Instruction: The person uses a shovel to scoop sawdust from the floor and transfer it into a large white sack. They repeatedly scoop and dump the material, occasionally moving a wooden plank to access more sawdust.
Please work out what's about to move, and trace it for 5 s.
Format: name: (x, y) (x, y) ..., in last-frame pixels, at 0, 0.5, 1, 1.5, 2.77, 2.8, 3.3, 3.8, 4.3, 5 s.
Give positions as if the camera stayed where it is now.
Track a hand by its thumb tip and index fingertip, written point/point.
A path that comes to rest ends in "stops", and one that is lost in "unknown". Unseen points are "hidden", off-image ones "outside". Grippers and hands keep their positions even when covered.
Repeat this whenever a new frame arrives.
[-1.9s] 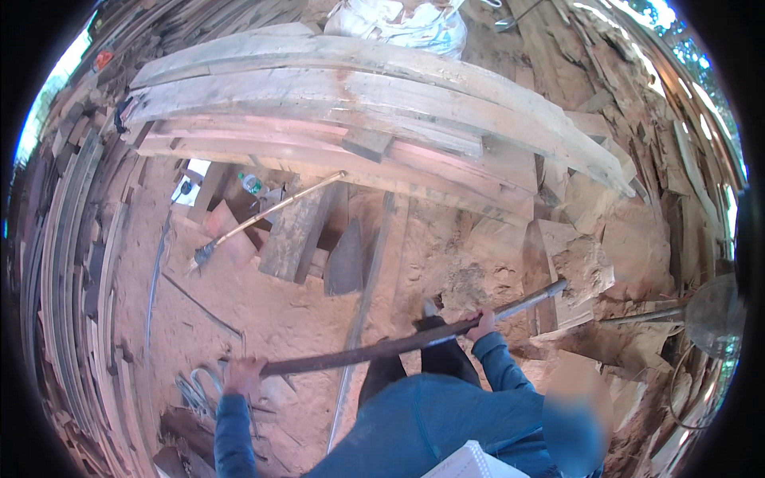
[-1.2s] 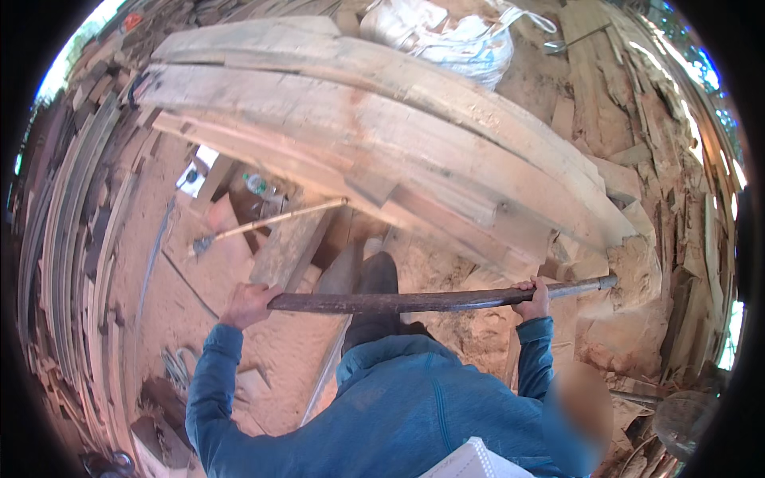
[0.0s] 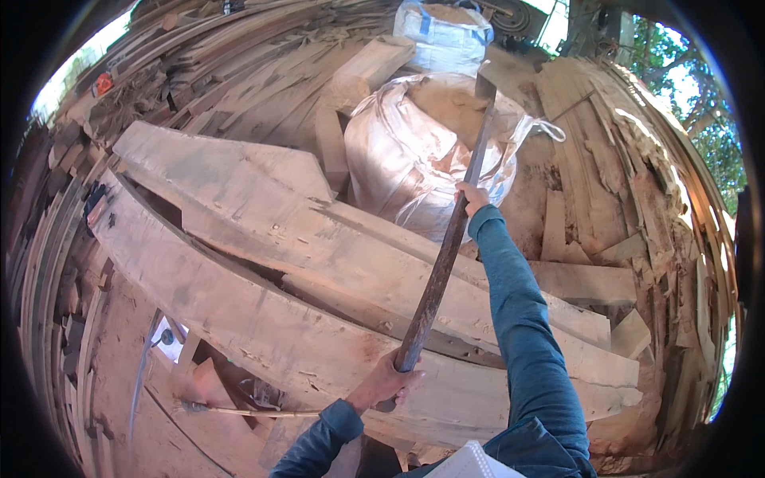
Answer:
long-handled shovel: (452, 241) (429, 214) (399, 251) (438, 258) outside outside outside outside outside (554, 472)
left hand: (423, 373)/(420, 362) (434, 299)/(436, 293) (405, 416)/(403, 399) (437, 396)/(433, 379) outside outside outside unknown
right hand: (459, 181)/(460, 185) (420, 189)/(422, 195) (389, 258)/(393, 260) (433, 242)/(439, 241) outside outside outside outside outside (571, 456)/(571, 453)

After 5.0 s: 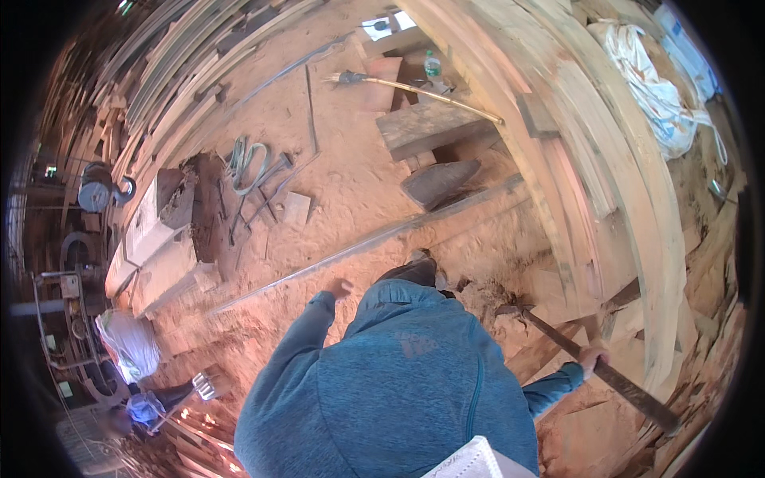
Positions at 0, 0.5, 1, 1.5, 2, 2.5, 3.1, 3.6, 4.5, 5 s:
long-handled shovel: (576, 351) (594, 274) stops
dark wedge-shaped wood block: (439, 183) (439, 183) (439, 183) (439, 183) (439, 183) (439, 183) (439, 188) (440, 190) (434, 194) (430, 203)
left hand: (351, 290)/(354, 285) (358, 282)/(362, 276) (359, 276)/(363, 271) (339, 252)/(342, 247) (342, 186)/(346, 182) (393, 211)/(394, 213) (402, 188)/(402, 199) (404, 190)/(404, 199) (387, 202)/(392, 211) (383, 214)/(392, 217)
right hand: (596, 357)/(598, 354) (635, 337)/(644, 327) (623, 314)/(625, 303) (540, 309)/(540, 296) (485, 196)/(483, 199) (473, 203)/(470, 210) (484, 163)/(485, 176) (484, 163)/(482, 165) (470, 179)/(475, 173) (459, 184)/(464, 180)

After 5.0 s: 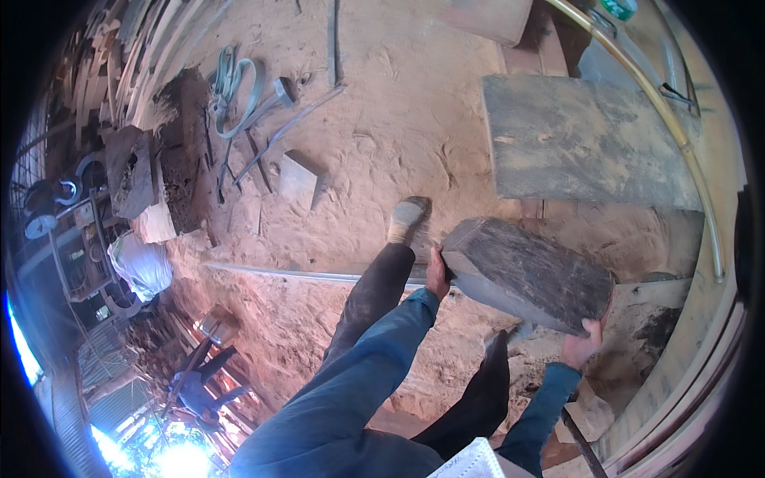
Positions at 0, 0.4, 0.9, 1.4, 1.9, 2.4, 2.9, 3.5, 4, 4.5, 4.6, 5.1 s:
long-handled shovel: (581, 442) (581, 442) (581, 442) (581, 442) (581, 442) (581, 442) (581, 442) outside hidden outside outside outside
dark wedge-shaped wood block: (526, 275) (528, 279) (530, 274) (530, 265) (517, 294) (429, 207) (409, 73) stops
left hand: (439, 245)/(452, 247) (443, 248)/(451, 247) (439, 245)/(450, 247) (438, 239)/(449, 241) (434, 243)/(452, 242) (360, 226)/(386, 220) (351, 230)/(371, 231) (342, 279)/(356, 258) (428, 350)/(440, 323) unknown
right hand: (592, 324)/(602, 296) (594, 331)/(598, 310) (600, 321)/(602, 300) (618, 296)/(610, 277) (593, 332)/(600, 301) (480, 98)/(486, 66) (469, 307)/(472, 295) (580, 471)/(583, 469) outside outside (532, 476)/(537, 477) (493, 428)/(508, 430)

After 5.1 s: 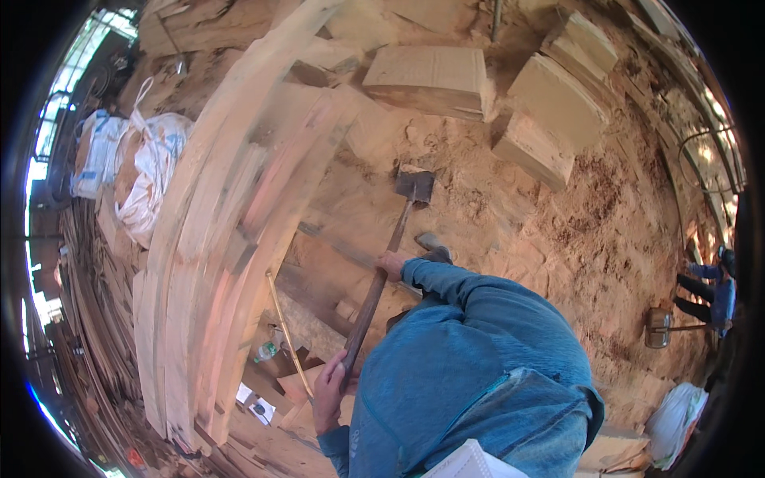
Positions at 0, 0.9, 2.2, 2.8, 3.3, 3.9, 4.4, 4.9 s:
long-handled shovel: (382, 272) (389, 255) (351, 314) (342, 306) (347, 293) (366, 285) (359, 273) (369, 272)
left hand: (340, 367)/(344, 356) (364, 397)/(343, 379) (341, 432)/(333, 420) (336, 415)/(326, 403) (348, 405)/(341, 395) (387, 409)/(374, 395) (378, 413)/(367, 399) (382, 429)/(370, 413)
right hand: (385, 274)/(379, 268) (392, 284)/(389, 277) (366, 324)/(373, 329) (358, 311)/(366, 315) (363, 302)/(364, 305) (378, 270)/(382, 277) (374, 263)/(378, 268) (383, 260)/(387, 262)

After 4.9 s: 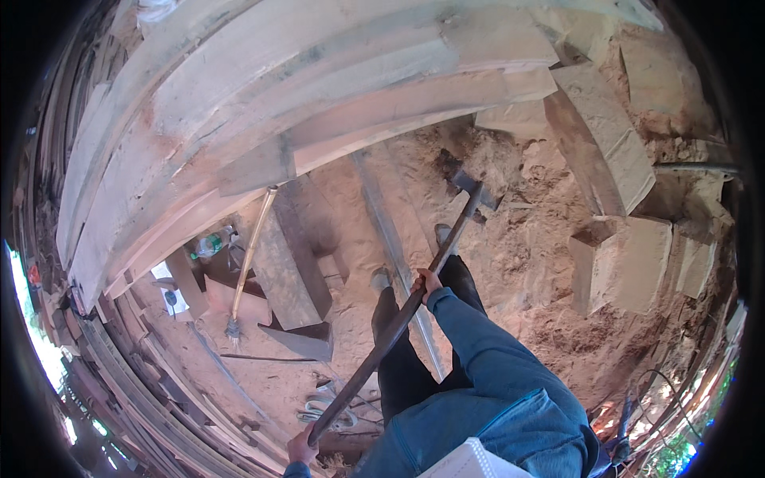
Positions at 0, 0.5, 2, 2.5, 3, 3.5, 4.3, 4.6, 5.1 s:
long-handled shovel: (412, 302) (486, 315) outside (527, 195) (497, 292) (410, 267) (466, 260) (469, 259) (464, 252)
left hand: (317, 441)/(312, 421) (309, 431)/(309, 413) (178, 279)/(169, 260) (164, 279)/(160, 260) (167, 286)/(180, 269) (185, 379)/(186, 352) (330, 364)/(332, 349) (332, 352)/(336, 337) (313, 402)/(306, 383)
right hand: (418, 268)/(422, 275) (507, 270)/(511, 280) outside (551, 158)/(543, 176) (499, 263)/(498, 270) (419, 238)/(409, 244) (471, 240)/(469, 248) (480, 235)/(479, 244) (469, 240)/(464, 254)

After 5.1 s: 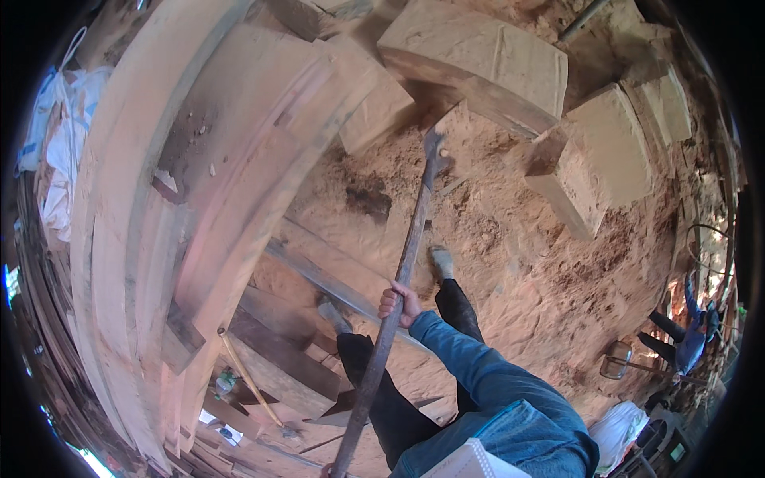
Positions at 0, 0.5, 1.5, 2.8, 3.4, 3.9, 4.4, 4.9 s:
long-handled shovel: (400, 290) (394, 280) (410, 275) (436, 316) (501, 250) (475, 286) (475, 298) (522, 284)
left hand: (346, 476)/(333, 464) (362, 452)/(357, 439) (358, 455)/(348, 442) (342, 473)/(332, 459) (374, 412)/(369, 396) (362, 441)/(357, 426) (333, 446)/(325, 431) (345, 447)/(335, 430)
right hand: (394, 280)/(397, 296) (390, 252)/(390, 264) (420, 216)/(409, 237) (433, 298)/(429, 312) (510, 212)/(507, 220) (472, 255)/(469, 260) (451, 303)/(450, 311) (513, 274)/(510, 287)

